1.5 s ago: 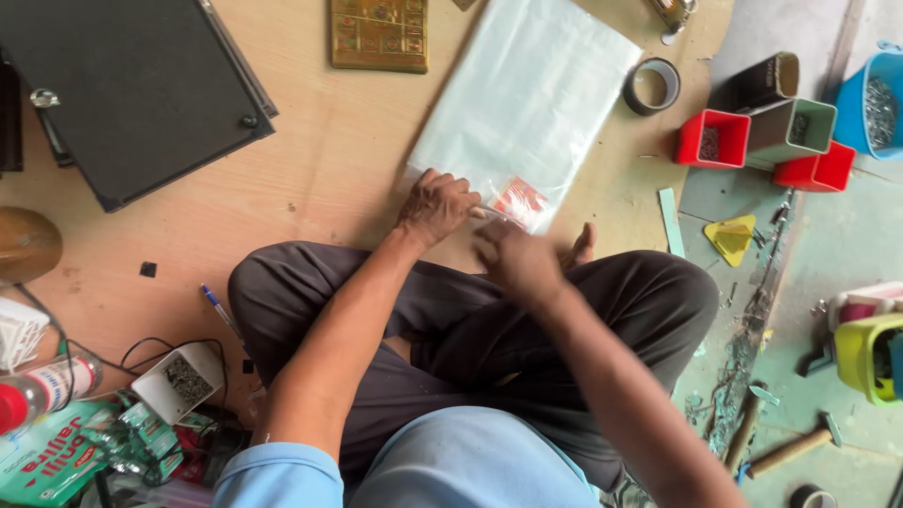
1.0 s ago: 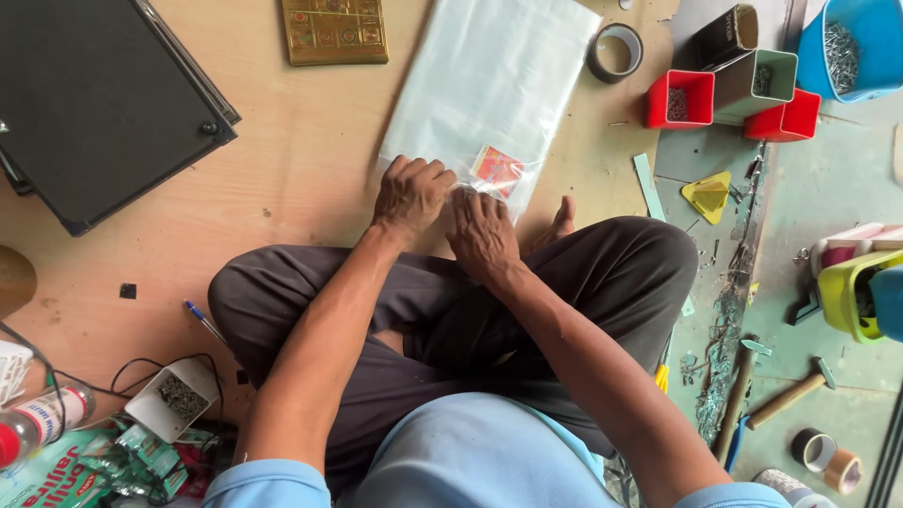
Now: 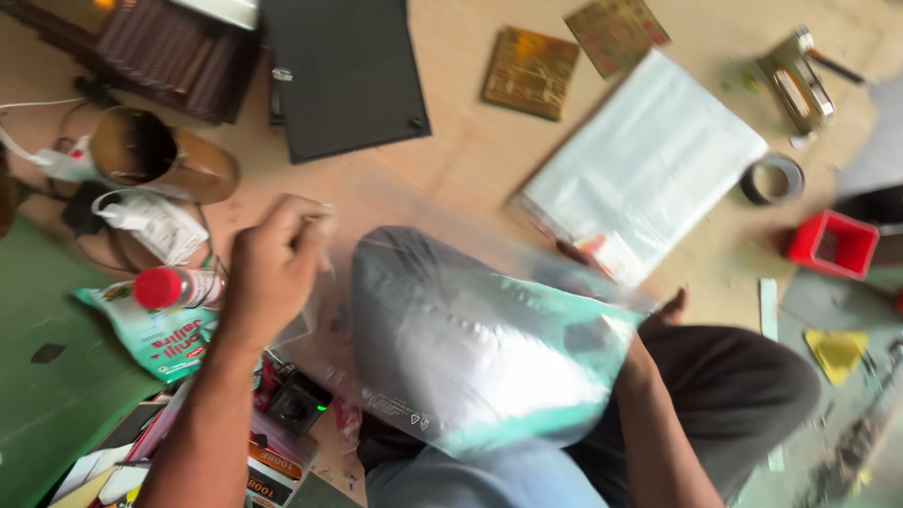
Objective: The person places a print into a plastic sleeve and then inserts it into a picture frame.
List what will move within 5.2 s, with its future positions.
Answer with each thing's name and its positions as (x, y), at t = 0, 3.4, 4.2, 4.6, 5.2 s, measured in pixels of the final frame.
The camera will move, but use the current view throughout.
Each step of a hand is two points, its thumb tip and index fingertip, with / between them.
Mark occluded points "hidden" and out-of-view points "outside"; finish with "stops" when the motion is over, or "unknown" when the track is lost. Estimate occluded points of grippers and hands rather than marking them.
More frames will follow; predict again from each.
clear plastic sleeve: (473, 332) (488, 251) (497, 302) (461, 231) (516, 231)
grey tape dispenser: hidden outside (853, 248) (839, 244) (785, 226)
left hand: (323, 224)/(325, 220) (512, 97)/(525, 60) (853, 197)/(869, 192) (851, 199)/(822, 191) (426, 160)/(415, 116)
right hand: (571, 290)/(561, 257) (512, 228)/(513, 224) (498, 287)/(488, 274) (471, 289)/(474, 260) (599, 216)/(575, 220)

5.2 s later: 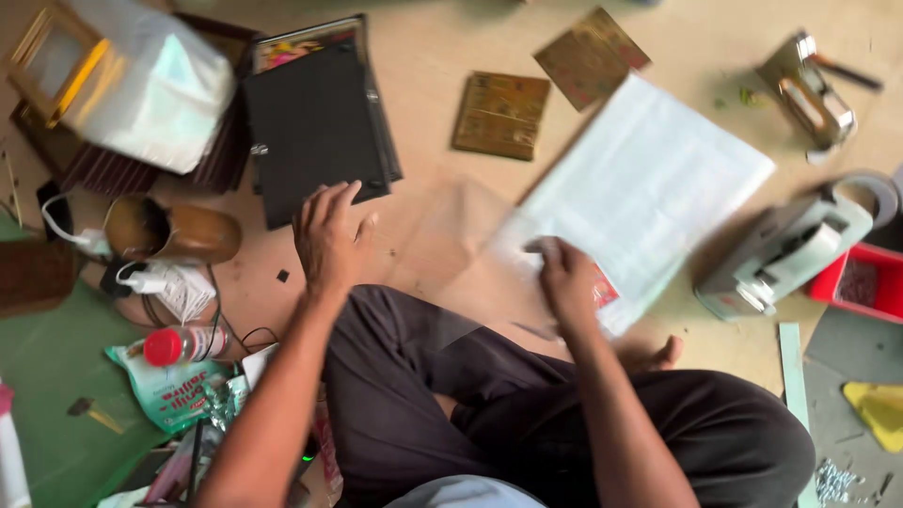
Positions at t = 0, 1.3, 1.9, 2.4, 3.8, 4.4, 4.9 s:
clear plastic sleeve: (473, 265) (570, 255) (553, 278) (454, 273) (495, 235) (448, 266) (476, 286)
black-framed deity picture: (316, 134) (245, 391) (352, 393) (367, 372) (353, 380) stops
left hand: (373, 217)/(355, 183) (242, 496)/(217, 444) (400, 292)/(374, 256) (377, 398)/(323, 354) (390, 302)/(400, 301) (431, 293)/(427, 296) (462, 289)/(439, 318)
right hand: (546, 241)/(530, 248) (608, 257)/(583, 257) (603, 256)/(579, 254) (491, 246)/(469, 252) (556, 264)/(543, 285) (457, 327)/(475, 277) (462, 325)/(449, 268)

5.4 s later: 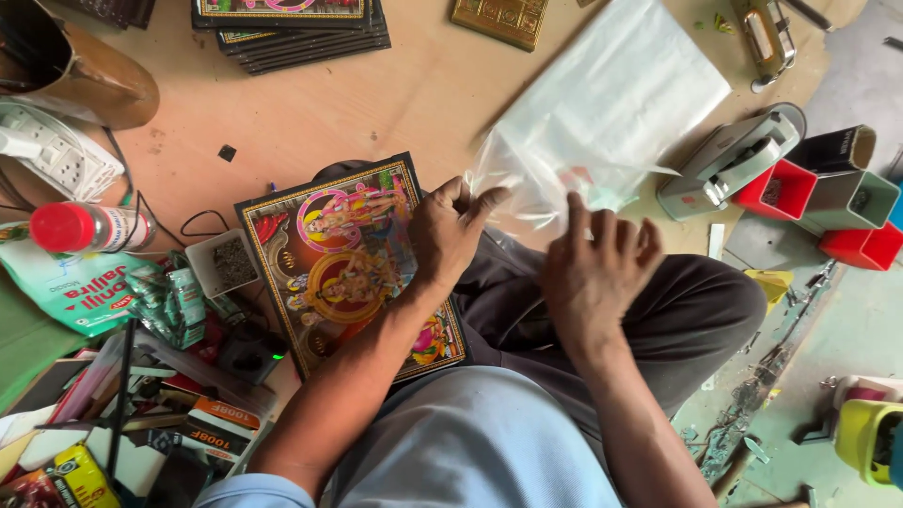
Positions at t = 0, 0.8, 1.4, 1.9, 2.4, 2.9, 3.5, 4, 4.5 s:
clear plastic sleeve: (553, 181) (399, 116) (356, 145) (360, 144) (367, 140) (375, 134) (371, 140) stops
black-framed deity picture: (353, 277) (353, 277) (353, 277) (368, 278) (385, 275) (387, 277) (384, 280) (380, 284) (388, 280)
left hand: (507, 192)/(468, 219) (313, 98)/(316, 79) (288, 163)/(274, 144) (297, 161)/(277, 145) (292, 162)/(272, 148) (312, 174)/(292, 149) (293, 185)/(288, 185) (279, 201)/(273, 199) (294, 235)/(287, 228)
right hand: (574, 241)/(575, 196) (498, 142)/(502, 135) (435, 152)/(444, 157) (448, 147)/(452, 144) (451, 153)/(458, 161) (459, 155)/(454, 157) (466, 158)/(456, 156) (471, 155)/(460, 158) (480, 178)/(470, 186)

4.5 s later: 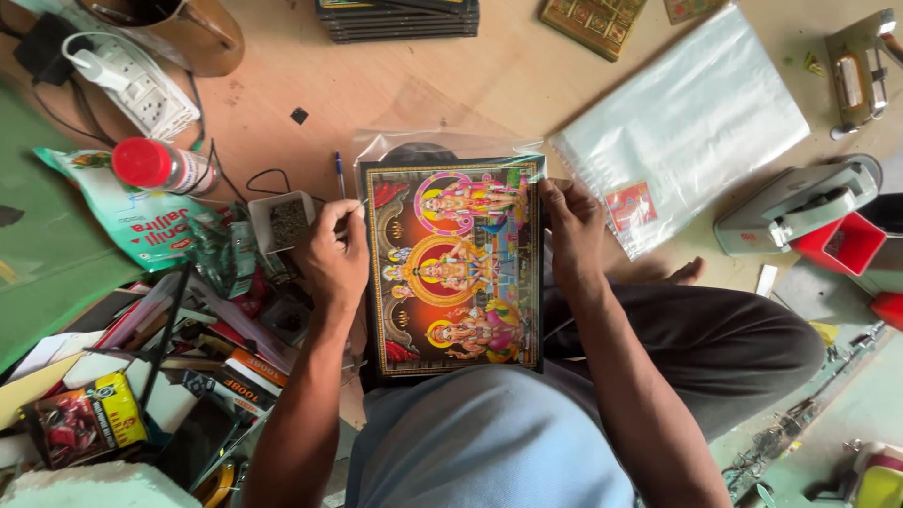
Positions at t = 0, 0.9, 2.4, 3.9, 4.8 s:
clear plastic sleeve: (449, 135) (441, 132) (500, 152) (551, 186) (518, 211)
black-framed deity picture: (454, 268) (452, 267) (517, 249) (565, 287) (511, 269)
left hand: (357, 211)/(352, 203) (368, 194)/(368, 191) (480, 210)/(482, 168) (554, 279)/(551, 270) (420, 253)/(433, 244)
right hand: (547, 185)/(535, 191) (539, 166)/(528, 189) (556, 229)/(533, 226) (529, 257)/(519, 260) (614, 320)/(599, 322)

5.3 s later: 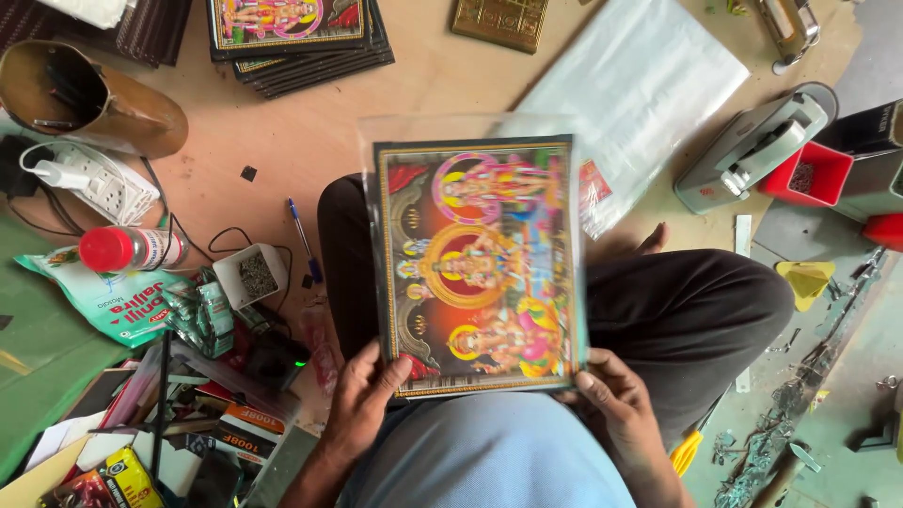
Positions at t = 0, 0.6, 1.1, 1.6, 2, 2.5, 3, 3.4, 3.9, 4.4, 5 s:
clear plastic sleeve: (474, 243) (554, 153) (532, 155) (494, 184) (481, 179) (464, 172) (420, 148) (400, 143) (572, 155) (647, 77) (780, 134)
black-framed deity picture: (477, 265) (560, 165) (531, 166) (500, 193) (487, 188) (470, 181) (428, 157) (408, 152) (571, 161) (638, 92) (763, 155)
left hand: (405, 358)/(420, 342) (462, 291)/(461, 309) (437, 275)/(432, 268) (587, 196)/(591, 176) (598, 189)/(585, 177) (593, 199)/(595, 170) (578, 223)/(583, 196) (589, 229)/(589, 218) outside/(500, 7) outside outside
right hand: (583, 376)/(576, 360) (571, 305)/(560, 300) (558, 307)/(546, 294) (574, 299)/(570, 283) (560, 286)/(571, 267) (558, 282)/(568, 272) (530, 263)/(524, 246) (519, 253)/(520, 239) (803, 270)/(802, 214) (717, 157)/(701, 123) outside

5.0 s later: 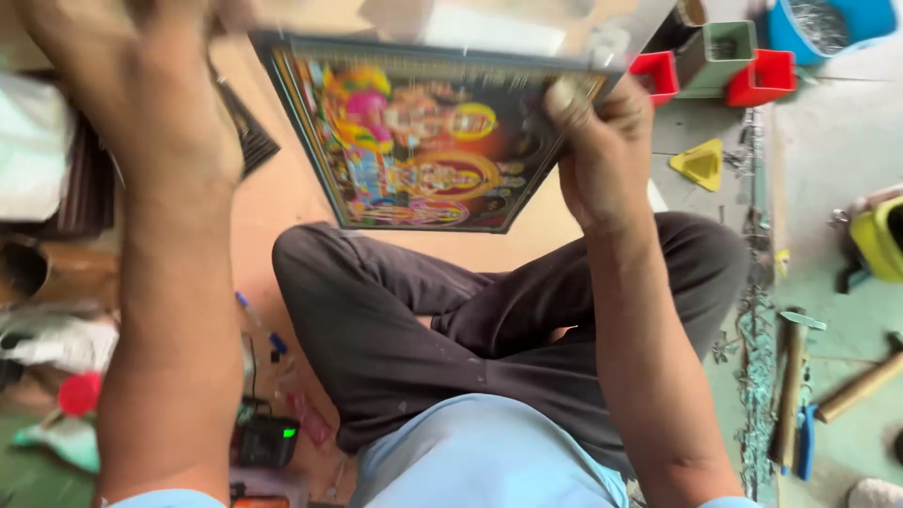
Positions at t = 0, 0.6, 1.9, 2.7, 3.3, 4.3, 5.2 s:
clear plastic sleeve: (430, 120) (449, 220) (439, 270) (430, 268) (428, 264) (277, 298) (334, 319)
black-framed deity picture: (430, 138) (449, 228) (440, 290) (431, 281) (430, 271) (282, 304) (339, 322)
left hand: outside/(230, 5) (343, 189)/(329, 172) (348, 254)/(351, 263) (349, 252)/(347, 263) (363, 271)/(355, 256) (143, 243)/(156, 258) (243, 263)/(250, 265)
right hand: (560, 90)/(553, 79) (524, 231)/(521, 224) (546, 267)/(535, 285) (507, 286)/(511, 271) (513, 275)/(519, 263) (366, 405)/(379, 399) (546, 136)/(591, 135)

